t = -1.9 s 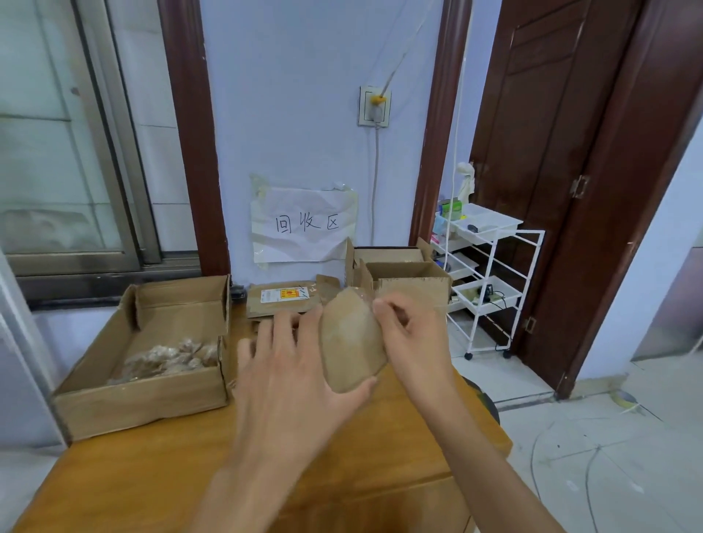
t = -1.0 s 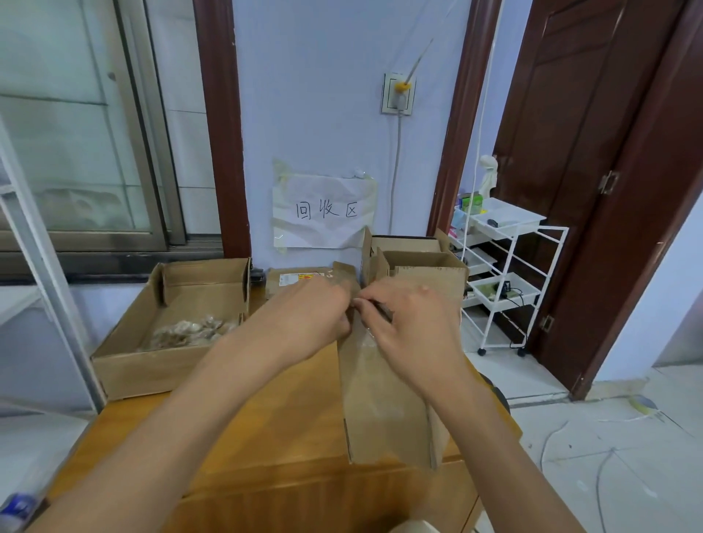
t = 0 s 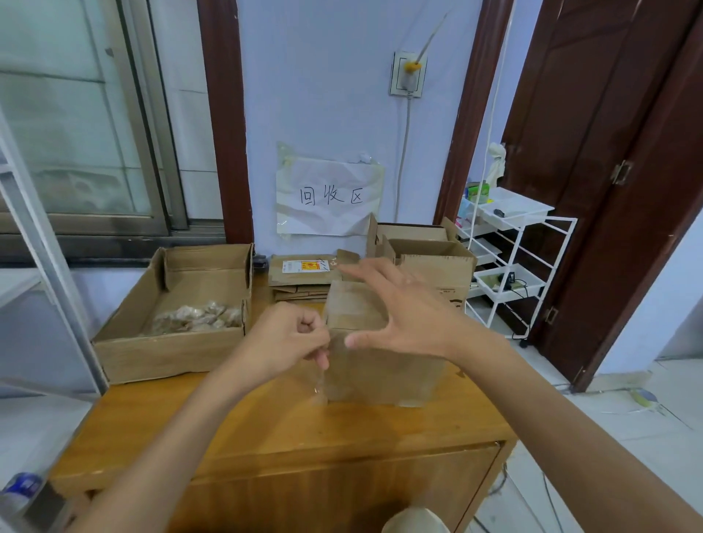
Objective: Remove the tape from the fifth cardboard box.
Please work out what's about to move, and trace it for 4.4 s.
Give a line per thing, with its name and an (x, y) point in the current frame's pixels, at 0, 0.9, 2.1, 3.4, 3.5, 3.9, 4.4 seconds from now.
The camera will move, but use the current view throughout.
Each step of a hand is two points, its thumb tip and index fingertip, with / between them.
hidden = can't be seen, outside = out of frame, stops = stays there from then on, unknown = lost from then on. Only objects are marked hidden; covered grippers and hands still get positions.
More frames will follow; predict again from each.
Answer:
small plain brown cardboard box: (379, 357) (376, 356) (312, 370) (300, 379) (300, 380) (298, 374) (296, 374)
strip of clear packing tape: (323, 363) (316, 313) (352, 298) (357, 315) (357, 316) (357, 312) (351, 318)
left hand: (320, 337)/(319, 354) (301, 332)/(289, 348) (369, 329)/(334, 297) (360, 358)/(339, 298) (359, 357)/(339, 299) (354, 355)/(334, 296) (356, 351)/(335, 299)
right hand: (343, 334)/(344, 264) (353, 339)/(365, 277) (381, 322)/(359, 285) (356, 324)/(383, 340) (357, 323)/(384, 338) (361, 322)/(380, 329) (353, 329)/(354, 321)

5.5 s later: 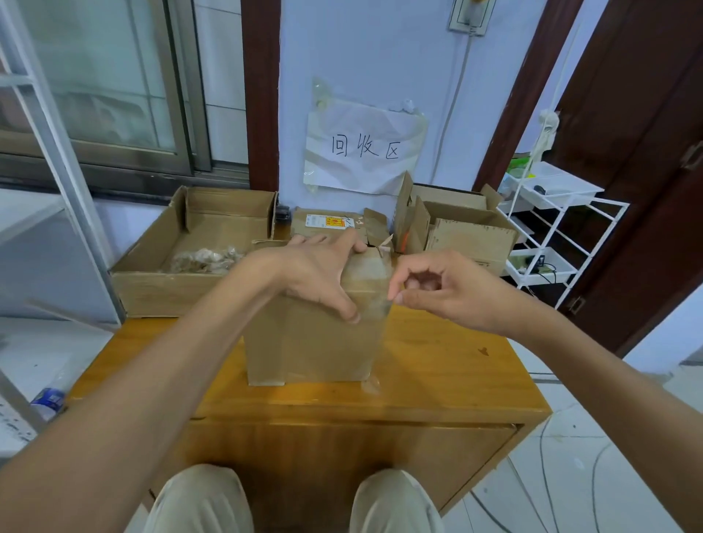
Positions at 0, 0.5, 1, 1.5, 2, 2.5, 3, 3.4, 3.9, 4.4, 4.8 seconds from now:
strip of clear packing tape: (387, 288) (389, 280) (391, 266) (392, 267) (382, 268) (366, 272) (366, 266) (369, 267) (358, 263) (400, 263) (402, 268)
left hand: (362, 319)/(365, 248) (359, 312)/(365, 247) (365, 318)/(368, 247) (382, 279)/(373, 241) (381, 290)/(365, 251) (369, 292)/(362, 255) (362, 296)/(362, 243) (362, 297)/(362, 241) (363, 300)/(361, 242) (362, 296)/(364, 241) (376, 302)/(367, 240)
right hand: (397, 298)/(395, 302) (384, 300)/(386, 274) (388, 275)/(403, 252) (395, 267)/(393, 242) (390, 270)/(374, 248) (375, 279)/(378, 259) (378, 276)/(384, 276) (376, 274)/(380, 274) (354, 270)/(368, 271) (417, 260)/(417, 271) (444, 242)/(398, 267)

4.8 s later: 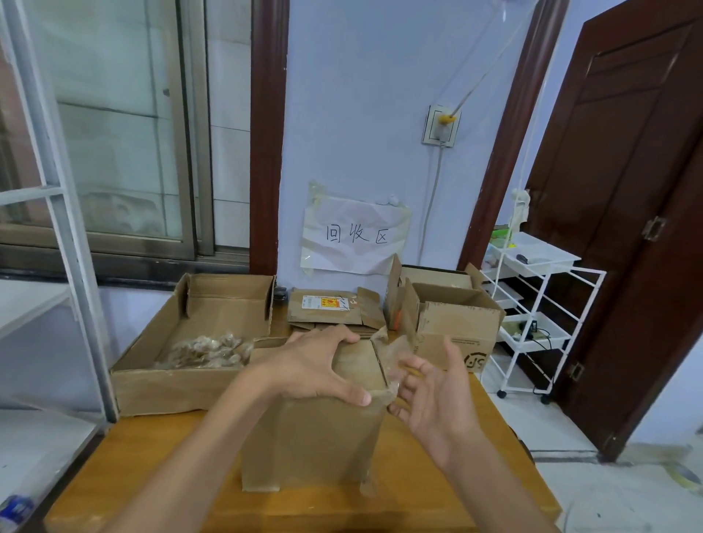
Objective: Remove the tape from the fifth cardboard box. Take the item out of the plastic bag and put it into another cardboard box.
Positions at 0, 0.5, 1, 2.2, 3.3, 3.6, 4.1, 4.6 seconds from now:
small plain brown cardboard box: (315, 421) (314, 423) (316, 420) (311, 424) (309, 418) (311, 429) (371, 392) (367, 415)
strip of clear packing tape: (395, 360) (391, 359) (389, 362) (397, 374) (410, 400) (409, 418) (463, 360) (485, 331)
left hand: (371, 401)/(361, 334) (374, 402)/(361, 332) (374, 398)/(362, 335) (373, 402)/(362, 335) (373, 396)/(361, 333) (383, 416)/(369, 336) (382, 402)/(364, 285) (336, 446)/(326, 362)
right hand: (432, 337)/(392, 359) (367, 313)/(386, 352) (394, 344)/(387, 355) (388, 389)/(402, 418) (415, 409)/(401, 411) (422, 428)/(408, 427) (490, 361)/(480, 367) (542, 316)/(541, 321)

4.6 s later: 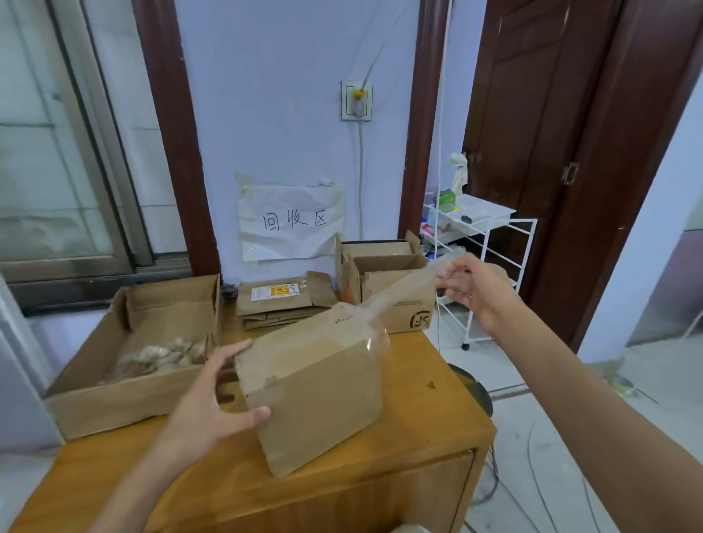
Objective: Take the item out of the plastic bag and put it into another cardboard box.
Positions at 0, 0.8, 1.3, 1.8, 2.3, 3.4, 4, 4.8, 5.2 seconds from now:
small plain brown cardboard box: (313, 385) (317, 350) stops
strip of clear packing tape: (406, 288) (379, 299) (357, 450) (336, 515) (309, 520) (305, 496) (316, 488) (302, 502) (313, 515)
left hand: (275, 416)/(257, 343) (316, 348)/(260, 297) (342, 456)/(342, 428) (304, 498)/(314, 497) (301, 483)/(307, 478) (304, 497)/(294, 462) (313, 493)/(305, 463) (290, 483)/(290, 484) (310, 492)/(313, 492)
right hand: (451, 266)/(450, 270) (385, 269)/(373, 276) (391, 394)/(376, 410) (391, 444)/(381, 441) (320, 506)/(309, 485) (316, 490)/(327, 469) (324, 480)/(336, 484) (338, 472)/(312, 478) (313, 494)/(306, 484)

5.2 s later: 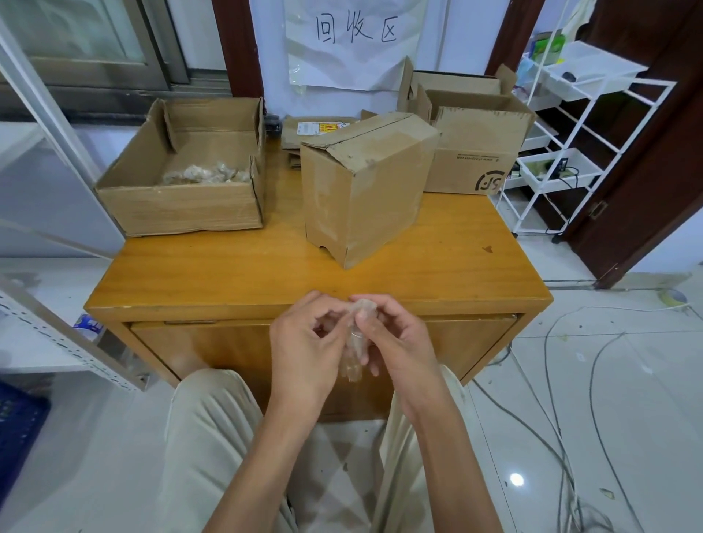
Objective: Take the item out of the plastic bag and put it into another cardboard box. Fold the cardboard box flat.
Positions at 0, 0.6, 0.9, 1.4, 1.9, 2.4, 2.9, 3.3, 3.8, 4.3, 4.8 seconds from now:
small plain brown cardboard box: (368, 187) (368, 187) (368, 187) (368, 187) (368, 187) (368, 187) (368, 187) (368, 187) (368, 187) (368, 187) (354, 203)
strip of clear packing tape: (357, 330) (388, 317) (375, 311) (360, 308) (370, 314) (358, 323) (351, 298) (228, 206) (193, 154) hidden hidden
left hand: (356, 311)/(359, 311) (375, 368)/(371, 293) (378, 324)/(377, 310) (357, 306)/(340, 283) (360, 321)/(360, 313) (356, 315)/(357, 326) (314, 330)/(348, 284) (165, 221)/(181, 179) (176, 209)/(157, 169) (178, 212)/(156, 175) (260, 225)/(250, 189)
right hand: (359, 312)/(352, 305) (389, 302)/(385, 307) (376, 307)/(373, 313) (366, 311)/(361, 310) (372, 310)/(367, 316) (358, 319)/(361, 322) (348, 291)/(352, 319) (224, 209)/(220, 212) (190, 157)/(190, 160) (174, 139)/(193, 154) (305, 132)/(330, 130)

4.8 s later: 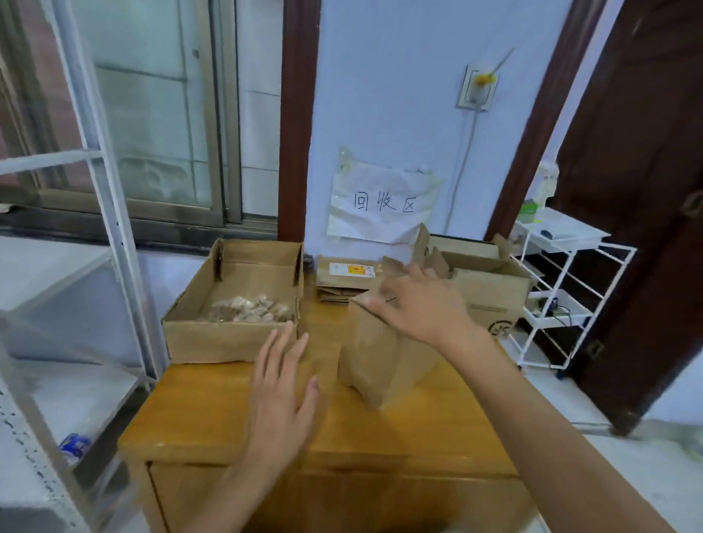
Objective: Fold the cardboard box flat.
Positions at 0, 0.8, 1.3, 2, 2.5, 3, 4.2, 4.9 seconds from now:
small plain brown cardboard box: (390, 349) (391, 365) (395, 354) (399, 357) (407, 357) (407, 359) (428, 385) (423, 400)
left hand: (314, 372)/(307, 336) (416, 308)/(385, 297) (351, 304)/(349, 284) (404, 313)/(373, 309) (450, 324)/(395, 332) (433, 371)/(376, 302) (367, 374)/(399, 360) (407, 400)/(408, 385)
right hand: (363, 298)/(377, 291) (447, 297)/(450, 280) (467, 320)/(456, 304) (412, 299)/(446, 303) (413, 254)/(438, 289) (401, 273)/(424, 269) (503, 460)/(496, 458) (472, 346)/(480, 360)

